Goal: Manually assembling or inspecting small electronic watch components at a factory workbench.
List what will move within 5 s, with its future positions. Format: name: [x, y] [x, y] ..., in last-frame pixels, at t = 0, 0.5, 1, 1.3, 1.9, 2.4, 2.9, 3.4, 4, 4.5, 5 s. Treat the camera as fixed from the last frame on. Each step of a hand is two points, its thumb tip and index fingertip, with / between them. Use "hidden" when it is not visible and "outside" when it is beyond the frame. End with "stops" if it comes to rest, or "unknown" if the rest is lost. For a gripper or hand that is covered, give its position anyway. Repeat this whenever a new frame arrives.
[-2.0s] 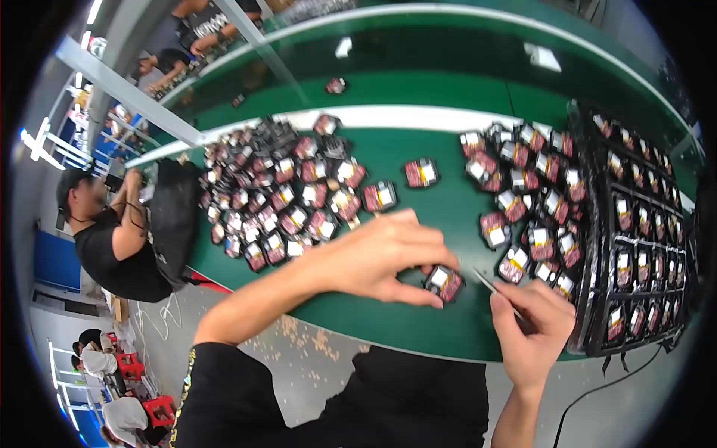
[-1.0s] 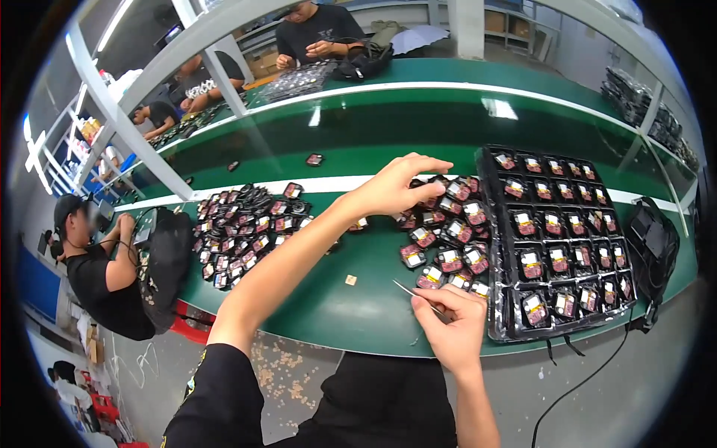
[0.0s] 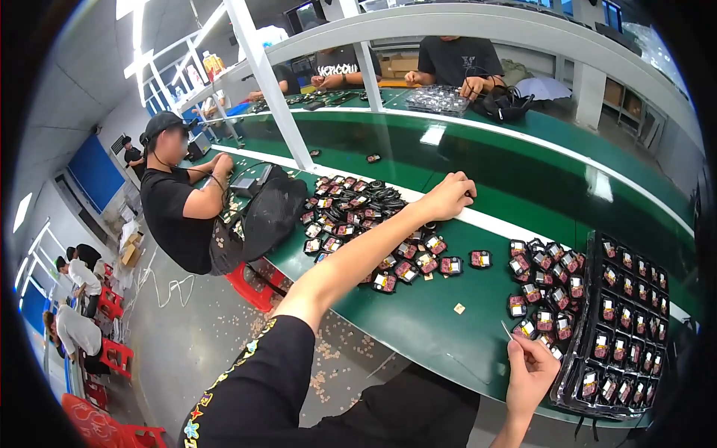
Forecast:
metal tweezers: [512, 338] [506, 347] [494, 362] [483, 376] [513, 345] [519, 346] [505, 348] stops
black watch case with red circuit board: [468, 194] [453, 233] [458, 240] stops
black watch case with red circuit board: [373, 158] [381, 159] [386, 161] [389, 161] [467, 213] [485, 311] [481, 325] stops
left hand: [470, 202]/[472, 196] [457, 237]/[459, 226] [428, 192]/[425, 181] [397, 165]/[393, 153] [457, 216]/[477, 210] [462, 338]/[490, 309] [458, 349]/[486, 326] [454, 352]/[484, 322] stops
right hand: [511, 344]/[514, 338] [382, 383]/[393, 356] outside [478, 391]/[484, 358] [513, 351]/[518, 340] [516, 351]/[523, 339] [508, 353]/[512, 342] [501, 356]/[502, 344] [504, 354]/[505, 342] [501, 353]/[503, 340] [501, 353]/[504, 336]

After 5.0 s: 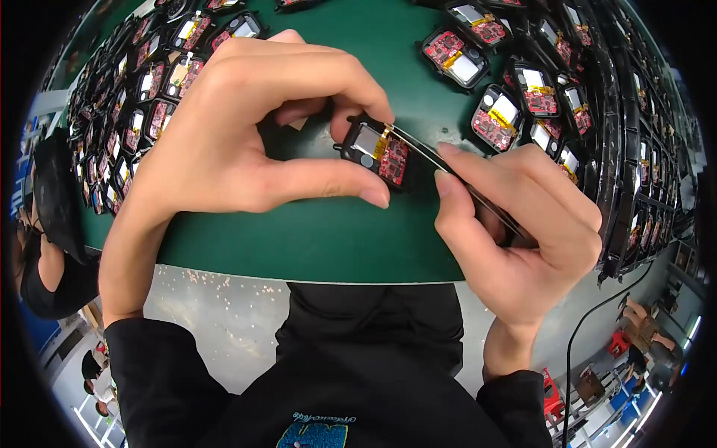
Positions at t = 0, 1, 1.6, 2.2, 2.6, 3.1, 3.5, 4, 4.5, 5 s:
metal tweezers: [457, 181] [457, 192] [457, 194] [455, 197] [451, 198] [441, 201] [445, 199] [469, 180] [460, 167] [466, 169]
black watch case with red circuit board: [376, 152] [367, 165] [364, 167] [363, 166] [361, 167] [365, 168] [368, 169] [381, 162] [339, 127] outside
left hand: [350, 210]/[376, 114] [333, 227]/[371, 127] [339, 230]/[367, 139] [339, 226]/[367, 136] [338, 226]/[369, 138] [339, 220]/[373, 140] [338, 220]/[372, 137] [377, 202]/[398, 137] [359, 164]/[365, 97] outside
right hand: [456, 184]/[451, 149] [458, 196]/[448, 168] [455, 197]/[445, 169] [450, 197]/[440, 170] [448, 199]/[438, 173] [437, 202]/[439, 184] [442, 197]/[435, 177] [468, 184]/[469, 165] [455, 173]/[459, 149] [459, 168]/[459, 142]

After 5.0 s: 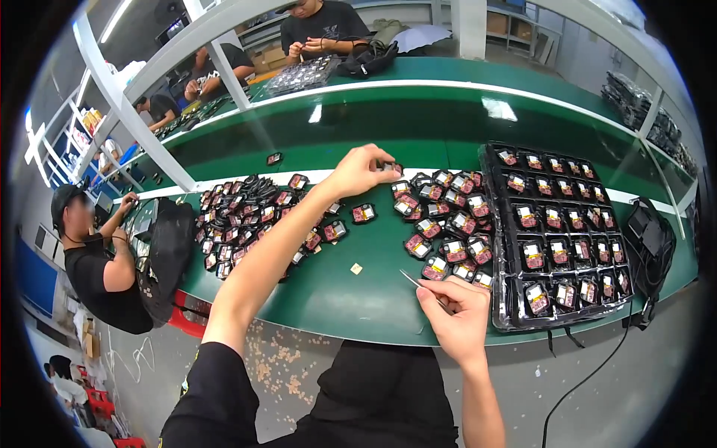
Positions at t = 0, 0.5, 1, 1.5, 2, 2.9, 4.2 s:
metal tweezers: [426, 291] [427, 286] [430, 281] [453, 283] [437, 283] [432, 298] [430, 297]
black watch case with red circuit board: [391, 170] [411, 172] stops
black watch case with red circuit board: [274, 158] [274, 158] [308, 197] [368, 263] [380, 256] [392, 287] [388, 286]
left hand: [397, 177]/[392, 162] [330, 153]/[328, 139] [301, 152]/[299, 143] [389, 286]/[411, 248] [375, 277]/[385, 245] [377, 311]/[397, 274] [372, 310]/[393, 272]
right hand: [422, 290]/[422, 280] [428, 291]/[430, 283] [432, 287]/[431, 283] [450, 286]/[451, 277] [435, 292]/[439, 275] [435, 301]/[429, 290] [431, 300]/[425, 286]

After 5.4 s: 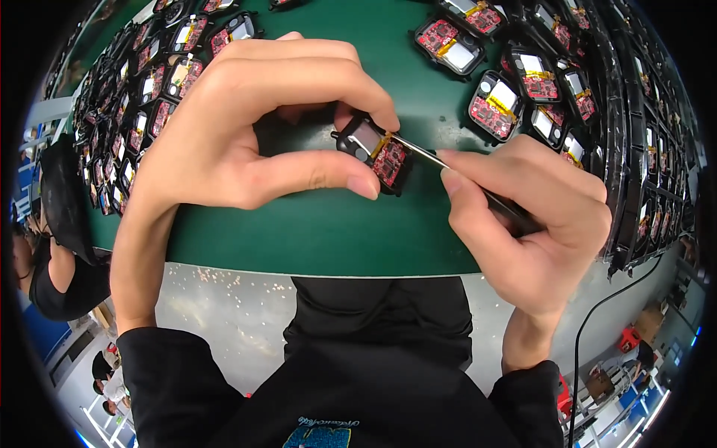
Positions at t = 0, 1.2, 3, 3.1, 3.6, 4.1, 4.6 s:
metal tweezers: [462, 179] [421, 206] [438, 191] stops
black watch case with red circuit board: [374, 152] [406, 107] stops
white bottle cap: hidden hidden hidden hidden [448, 402] [504, 377] hidden
left hand: [351, 211]/[378, 119] [383, 41]/outside [381, 352]/[367, 318] [382, 344]/[372, 312] [326, 406]/[393, 367] outside/[384, 437] unknown
right hand: [464, 183]/[451, 157] [418, 205]/[407, 186] [431, 362]/[444, 337] [435, 361]/[449, 338] outside outside [344, 243]/[330, 253]

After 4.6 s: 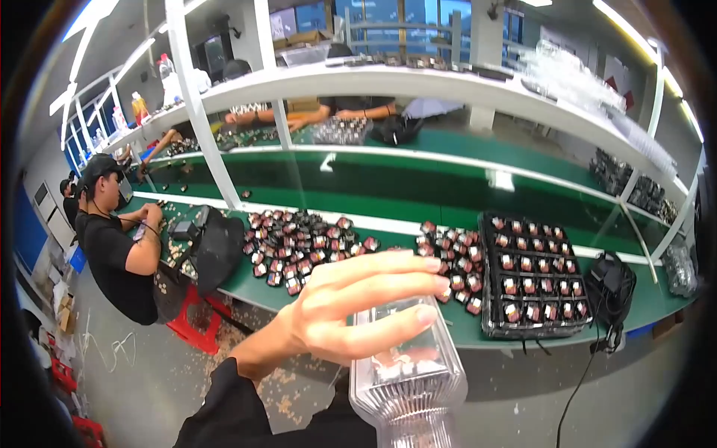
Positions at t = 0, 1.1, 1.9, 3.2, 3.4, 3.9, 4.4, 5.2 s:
clear plastic bottle: [406, 364] [487, 377] [436, 384] [445, 395] [446, 394] [436, 397] [426, 399] [306, 178]
white bottle cap: hidden hidden [390, 374] [402, 387] [403, 386] [388, 390] [373, 394] [259, 79]
left hand: [431, 349]/[437, 315] [476, 360]/[515, 290] [352, 411]/[374, 378] [358, 411]/[374, 407] [353, 413]/[366, 410] [352, 416]/[368, 411] [374, 420]/[395, 393] [336, 217]/[329, 167]
right hand: [374, 379]/[362, 385] [424, 374]/[406, 396] [420, 383]/[418, 371] [408, 388]/[429, 392] [408, 392]/[423, 395] [407, 414]/[400, 397] [421, 385]/[429, 399] [419, 370]/[415, 382]

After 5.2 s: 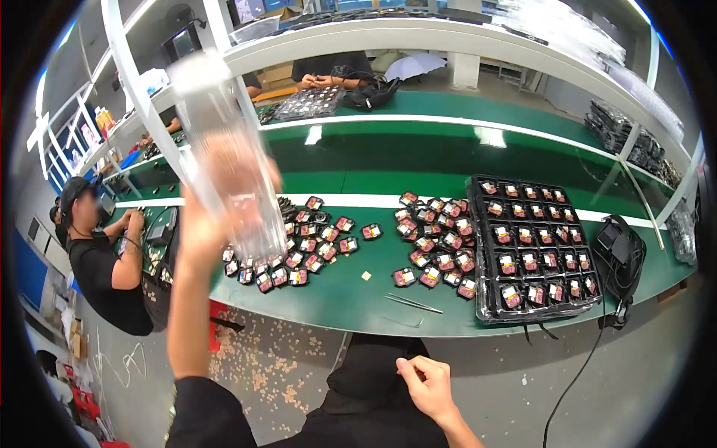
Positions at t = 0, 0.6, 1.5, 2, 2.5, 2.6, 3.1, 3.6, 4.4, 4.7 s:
metal tweezers: [414, 304] [414, 304] [401, 303] [413, 291] [425, 282] [424, 287] [415, 300] stops
black watch case with red circuit board: [371, 232] [371, 232] [372, 242] [377, 274] [387, 312] [390, 316] [391, 305] [390, 305] [386, 309] [385, 309]
clear plastic bottle: [232, 168] [244, 38] hidden hidden hidden hidden hidden hidden hidden hidden
left hand: [260, 210]/[254, 150] [253, 9]/outside [377, 253]/[381, 232] [369, 291]/[380, 260] [371, 322]/[388, 297] [378, 326]/[394, 302] [378, 319]/[395, 288] [381, 321]/[391, 289] [370, 324]/[386, 292] [371, 323]/[387, 293]
right hand: [404, 360]/[402, 372] [416, 365]/[419, 366] [405, 314]/[404, 302] [417, 301]/[417, 293] [427, 296]/[428, 284] [426, 300]/[427, 288] [416, 309]/[415, 301] [416, 312]/[414, 297] [416, 312]/[413, 301] [416, 314]/[412, 304]

